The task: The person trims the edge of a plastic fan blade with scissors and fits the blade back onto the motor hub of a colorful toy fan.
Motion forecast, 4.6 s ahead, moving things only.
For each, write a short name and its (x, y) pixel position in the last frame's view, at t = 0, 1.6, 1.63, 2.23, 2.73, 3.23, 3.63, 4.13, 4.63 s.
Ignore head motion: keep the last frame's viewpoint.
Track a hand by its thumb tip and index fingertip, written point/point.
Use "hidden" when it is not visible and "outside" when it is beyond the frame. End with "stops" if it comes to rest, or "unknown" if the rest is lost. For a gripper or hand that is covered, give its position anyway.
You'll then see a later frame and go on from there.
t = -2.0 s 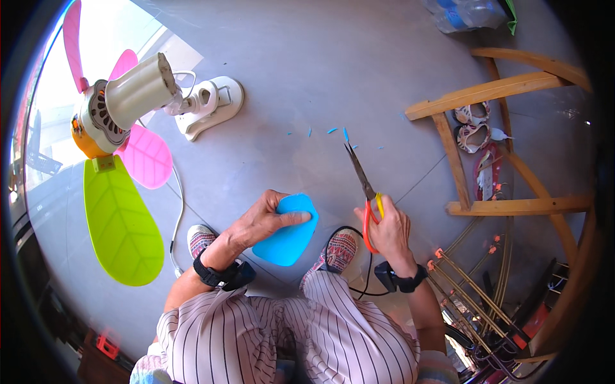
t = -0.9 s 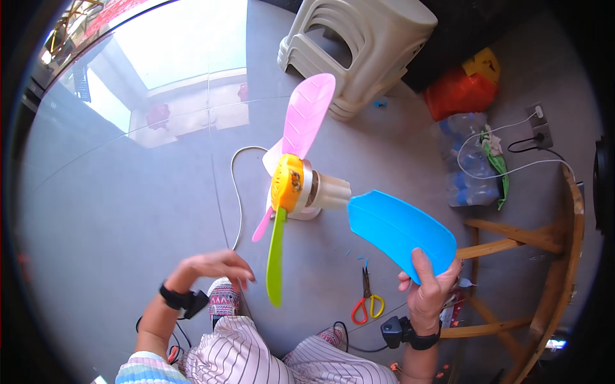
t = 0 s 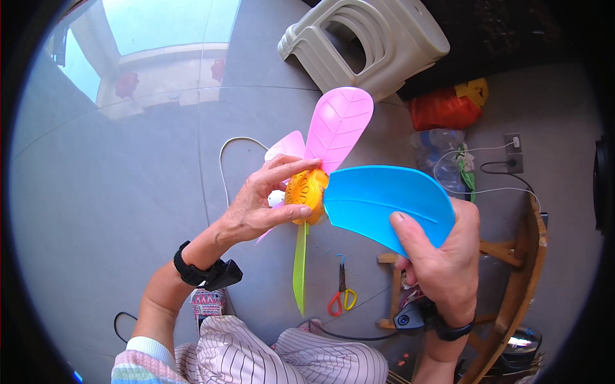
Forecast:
blue plastic fan blade: (387, 204) (395, 198) (396, 199) (395, 231) (359, 272) (323, 277) (321, 281) (320, 281) (318, 290)
left hand: (313, 217)/(320, 165) (318, 215)/(320, 164) (318, 215)/(320, 164) (220, 242)/(221, 243) (346, 288)/(346, 281) (320, 272)/(321, 270) (320, 279)/(320, 276) (324, 288)/(321, 277) (320, 297)/(322, 288)
right hand: (400, 221)/(393, 207) (375, 199)/(363, 208) (374, 199)/(363, 207) (404, 234)/(387, 231) (360, 278)/(349, 273) (332, 302)/(344, 294) (334, 304)/(337, 299) (334, 314)/(342, 300) (337, 317)/(347, 298)

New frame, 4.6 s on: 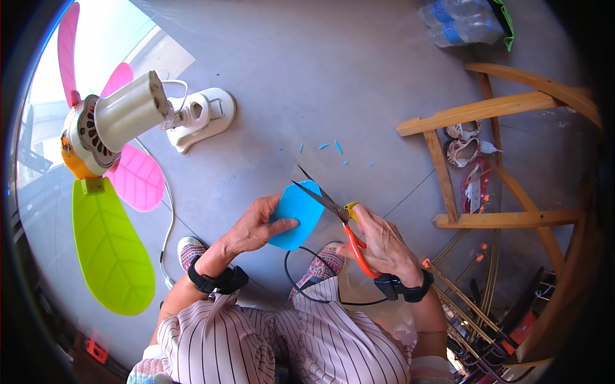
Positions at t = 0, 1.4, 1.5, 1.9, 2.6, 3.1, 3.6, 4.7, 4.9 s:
blue plastic fan blade: (298, 215) (298, 230) (299, 230) (299, 232) (302, 229) (301, 228) (300, 233) (299, 217) (292, 212)
left hand: (300, 225)/(305, 208) (304, 243)/(308, 222) (304, 244)/(308, 224) (304, 245)/(308, 227) (307, 241)/(317, 224) (307, 239)/(316, 222) (303, 243)/(311, 226) (304, 228)/(317, 207) (297, 219)/(313, 200)
right hand: (335, 251)/(354, 213) (328, 247)/(353, 224) (325, 249)/(351, 227) (324, 247)/(350, 237) (329, 237)/(348, 238) (330, 234)/(345, 242) (329, 236)/(345, 239) (345, 224)/(348, 232) (344, 227)/(347, 232)

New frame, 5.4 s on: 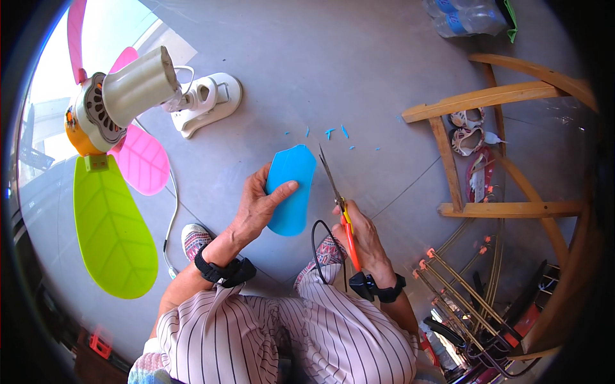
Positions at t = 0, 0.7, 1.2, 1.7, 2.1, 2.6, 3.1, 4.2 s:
blue plastic fan blade: (291, 187) (297, 208) (298, 210) (306, 216) (301, 215) (303, 216) (304, 215) (309, 209)
scissors with red and yellow handles: (341, 204) (335, 210) (336, 212) (337, 207) (337, 209) (335, 205) (334, 204) (349, 175)
left hand: (297, 184)/(293, 174) (303, 203)/(308, 185) (304, 203)/(308, 185) (311, 210)/(316, 193) (307, 211)/(312, 193) (308, 211)/(315, 195) (305, 208)/(314, 191) (310, 204)/(319, 187)
right hand: (332, 225)/(343, 214) (329, 231)/(340, 219) (326, 231)/(342, 224) (328, 230)/(345, 215) (329, 231)/(345, 219) (323, 225)/(343, 214) (320, 221)/(339, 218) (336, 189)/(349, 191)

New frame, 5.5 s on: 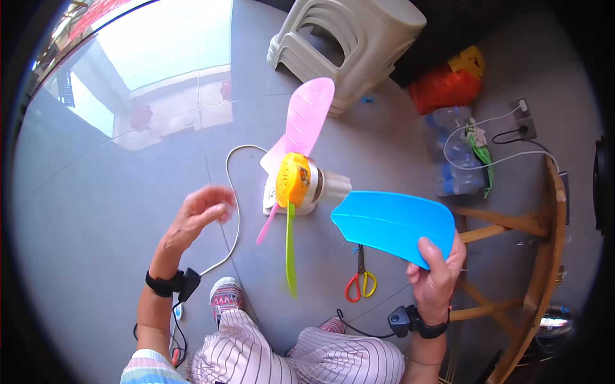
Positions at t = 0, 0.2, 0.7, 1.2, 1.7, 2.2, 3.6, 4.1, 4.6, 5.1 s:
blue plastic fan blade: (396, 224) (379, 188) (367, 174) (358, 163) (370, 162) (383, 196) (367, 226) (370, 225) (365, 215) (360, 217)
colorful toy fan: (300, 182) (300, 182) (291, 179) (289, 180) (290, 181) (294, 183) (286, 185) (281, 185) (272, 186) (270, 187)
left hand: (230, 214)/(236, 200) (280, 207)/(276, 144) (296, 198)/(299, 147) (298, 195)/(300, 153) (298, 196)/(300, 154) (295, 201)/(299, 157) (271, 210)/(276, 161) (268, 207)/(272, 153) (261, 206)/(265, 149) (262, 213)/(266, 153)
right hand: (426, 238)/(420, 229) (415, 202)/(407, 185) (397, 181)/(396, 163) (368, 174)/(364, 169) (358, 169)/(357, 163) (362, 201)/(356, 194) (344, 231)/(338, 219) (350, 224)/(356, 193) (344, 218)/(359, 183) (340, 218)/(351, 187)

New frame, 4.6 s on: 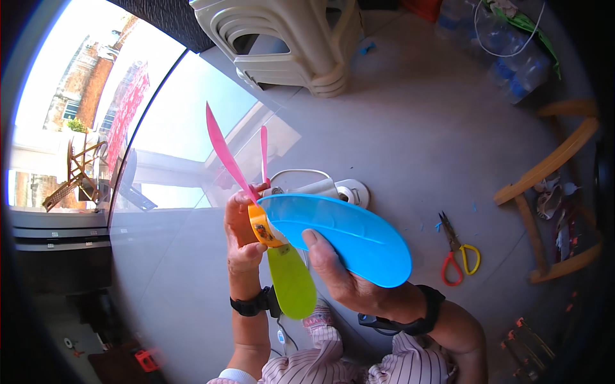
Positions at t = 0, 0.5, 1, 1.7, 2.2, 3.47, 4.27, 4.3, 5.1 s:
blue plastic fan blade: (338, 233) (345, 231) (351, 233) (361, 227) (348, 209) (310, 183) (309, 219) (307, 216) (304, 175)
colorful toy fan: (265, 224) (265, 225) (267, 227) (268, 220) (265, 220) (262, 221) (264, 222) (262, 222) (248, 228)
left hand: (257, 248)/(249, 191) (264, 253)/(249, 195) (264, 255)/(251, 197) (261, 249)/(253, 197) (262, 240)/(261, 189) (273, 234)/(272, 183) (272, 235)/(272, 183) (271, 234)/(271, 183) (259, 239)/(261, 181)
right hand: (307, 248)/(304, 200) (314, 244)/(308, 203) (322, 239)/(312, 198) (324, 256)/(320, 220) (309, 252)/(297, 220) (291, 205)/(300, 205) (278, 236)/(284, 230) (278, 233)/(283, 231) (295, 184)/(306, 186)

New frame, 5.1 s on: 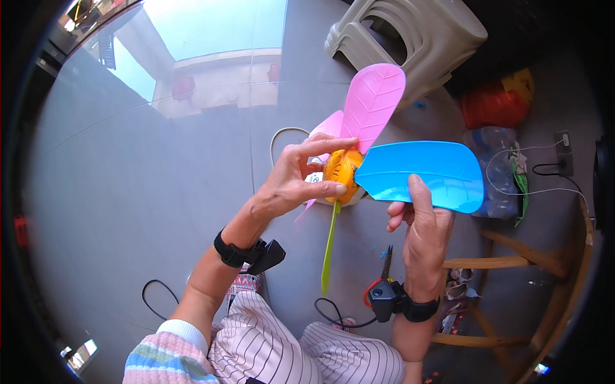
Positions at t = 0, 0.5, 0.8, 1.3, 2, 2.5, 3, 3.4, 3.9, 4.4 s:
blue plastic fan blade: (421, 174) (424, 176) (418, 176) (420, 193) (428, 185) (375, 230) (297, 222) (392, 222) (415, 200) (414, 212)
right hand: (416, 175)/(405, 178) (418, 177)/(412, 177) (420, 175)/(412, 176) (382, 187)/(381, 185) (407, 183)/(397, 187) (348, 211)/(376, 166) (315, 216)/(339, 180) (365, 207)/(377, 183) (413, 203)/(398, 200) (408, 216)/(392, 199)

